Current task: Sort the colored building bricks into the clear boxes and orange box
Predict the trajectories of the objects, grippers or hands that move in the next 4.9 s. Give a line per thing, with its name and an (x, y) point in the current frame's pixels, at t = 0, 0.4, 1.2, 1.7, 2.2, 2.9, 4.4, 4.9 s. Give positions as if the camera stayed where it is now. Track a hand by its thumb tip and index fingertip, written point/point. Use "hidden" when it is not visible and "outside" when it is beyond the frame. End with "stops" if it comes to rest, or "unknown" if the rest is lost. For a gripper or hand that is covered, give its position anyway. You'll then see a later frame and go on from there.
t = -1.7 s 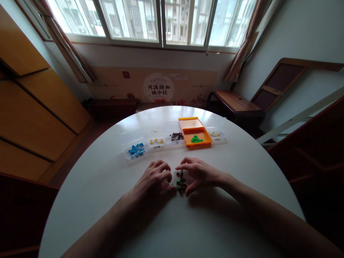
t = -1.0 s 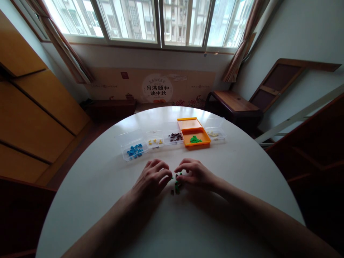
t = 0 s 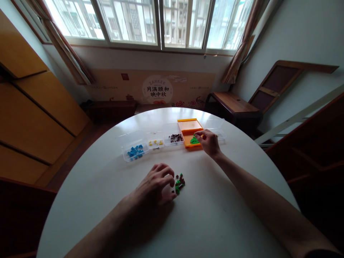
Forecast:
small brown brick: (173, 192) (173, 183) (172, 168) (177, 131) hidden hidden hidden hidden
small brown brick: hidden hidden hidden hidden hidden (179, 178) (179, 133) hidden
left hand: (174, 195)/(173, 189) (174, 185)/(175, 186) (171, 175)/(170, 175) (169, 176)/(168, 177) (172, 184)/(179, 183) (179, 185)/(183, 186) (167, 174)/(172, 174) (174, 177)/(179, 179)
right hand: (197, 135)/(195, 135) (196, 141)/(194, 141) (173, 168)/(172, 169) (177, 129)/(175, 128) (186, 161)/(180, 159) (185, 171)/(180, 170) (182, 135)/(178, 133) (189, 163)/(182, 163)

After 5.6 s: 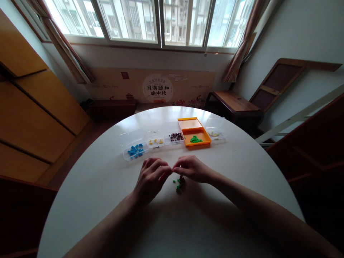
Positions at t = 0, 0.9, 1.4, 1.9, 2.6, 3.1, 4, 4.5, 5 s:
small brown brick: (173, 170) (178, 140) hidden hidden hidden hidden hidden hidden hidden
small green brick: (174, 181) (174, 181) (177, 179) (176, 173) (193, 133) hidden hidden hidden hidden
small green brick: hidden hidden hidden hidden (178, 190) (178, 190) (179, 177) (179, 174) (188, 155)
left hand: (170, 171)/(170, 172) (166, 172)/(169, 173) (174, 177)/(175, 182) (174, 174)/(174, 175) (174, 177)/(172, 179) (181, 194)/(179, 187) (177, 177)/(178, 178) (175, 175)/(177, 176) (177, 178)/(175, 175)
right hand: (173, 171)/(174, 174) (180, 143)/(178, 140) (185, 174)/(180, 172) (177, 175)/(176, 176) (195, 133)/(194, 133) (189, 180)/(183, 169) (184, 174)/(182, 173) (179, 178)/(178, 180) (190, 156)/(187, 157)

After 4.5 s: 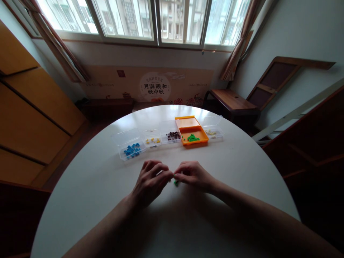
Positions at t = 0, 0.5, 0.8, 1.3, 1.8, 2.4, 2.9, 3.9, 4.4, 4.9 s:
small green brick: (174, 175) (184, 155) (195, 133) hidden hidden hidden hidden hidden hidden hidden
small green brick: hidden hidden hidden hidden hidden (172, 172) (179, 154) hidden hidden hidden
small brown brick: hidden hidden hidden hidden hidden (169, 181) (169, 181) (169, 181) (170, 177) (171, 172)
left hand: (170, 176)/(172, 177) (172, 179)/(170, 176) (172, 183)/(172, 179) (173, 184)/(176, 181) (173, 184)/(177, 187) (170, 173)/(169, 174) (170, 173)/(167, 175) (164, 181)/(168, 179) (169, 174)/(169, 177) (168, 173)/(169, 175)
right hand: (174, 178)/(173, 180) (185, 156)/(183, 157) (196, 133)/(195, 133) (194, 140)/(192, 138) (188, 150)/(186, 150) (173, 174)/(171, 175) (180, 156)/(178, 156) (181, 181)/(175, 168) (175, 178)/(172, 174) (172, 176)/(171, 178)

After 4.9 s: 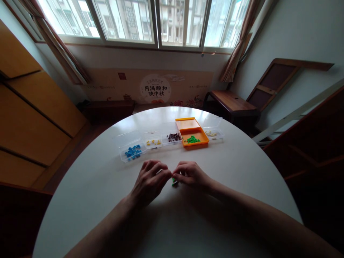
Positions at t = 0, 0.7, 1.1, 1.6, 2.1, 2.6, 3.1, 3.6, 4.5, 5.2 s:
small brown brick: (172, 174) (175, 140) hidden hidden hidden hidden hidden hidden hidden hidden
small green brick: hidden (170, 180) (170, 180) (174, 179) (170, 172) (193, 141) hidden hidden hidden hidden
small brown brick: hidden hidden hidden hidden hidden hidden hidden (175, 183) (174, 146) hidden
left hand: (169, 175)/(170, 177) (166, 177)/(167, 176) (163, 177)/(167, 177) (171, 179)/(173, 180) (167, 172)/(168, 175) (172, 179)/(170, 180) (168, 180)/(171, 180) (173, 182)/(175, 182) (166, 174)/(167, 173) (160, 172)/(166, 173)
right hand: (173, 177)/(172, 180) (176, 143)/(175, 143) (178, 145)/(176, 145) (180, 163)/(177, 163) (172, 175)/(172, 179) (193, 140)/(192, 141) (198, 138)/(196, 137) (181, 158)/(178, 159) (176, 147)/(175, 147) (179, 155)/(177, 148)

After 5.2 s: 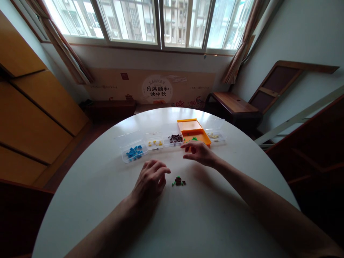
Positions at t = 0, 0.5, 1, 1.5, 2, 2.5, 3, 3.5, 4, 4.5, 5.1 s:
thin brown brick: hidden hidden hidden hidden hidden (177, 179) (178, 159) (180, 136) hidden hidden hidden
small brown brick: hidden hidden hidden hidden hidden hidden (174, 185) (174, 185) (174, 179) (175, 173) (174, 171)
left hand: (163, 174)/(170, 175) (174, 184)/(175, 183) (176, 180)/(177, 182) (174, 182)/(177, 183) (175, 182)/(176, 185) (176, 180)/(177, 182) (170, 178)/(172, 178) (169, 182)/(173, 181) (174, 182)/(176, 184) (172, 176)/(173, 177) (170, 173)/(170, 176)
right hand: (183, 157)/(181, 149) (186, 182)/(181, 180) (186, 181)/(182, 180) (184, 181)/(180, 180) (184, 182)/(181, 181) (179, 181)/(178, 183) (182, 160)/(181, 162) (181, 136)/(179, 136) (182, 161)/(179, 161) (178, 174)/(177, 175) (177, 171)/(175, 172)

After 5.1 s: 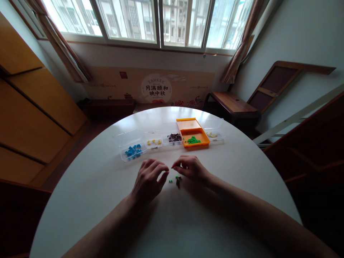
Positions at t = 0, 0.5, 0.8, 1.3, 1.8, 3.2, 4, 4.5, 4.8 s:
small brown brick: (171, 168) (177, 131) hidden hidden hidden hidden hidden hidden hidden
small green brick: (170, 181) (170, 181) (170, 181) (171, 181) (174, 174) hidden hidden hidden hidden
small brown brick: hidden hidden hidden hidden hidden hidden (171, 170) (170, 171) (174, 152)
left hand: (167, 171)/(167, 173) (165, 172)/(165, 173) (160, 177)/(168, 176) (169, 180)/(169, 182) (171, 175)/(171, 177) (170, 180)/(173, 179) (169, 173)/(170, 175) (168, 171)/(167, 174) (168, 172)/(167, 174)
right hand: (174, 169)/(173, 170) (178, 133)/(176, 132) (179, 162)/(177, 156) (178, 183)/(177, 180) (175, 178)/(173, 181) (191, 146)/(189, 145) (174, 173)/(170, 176) (173, 172)/(172, 173) (176, 154)/(174, 155)

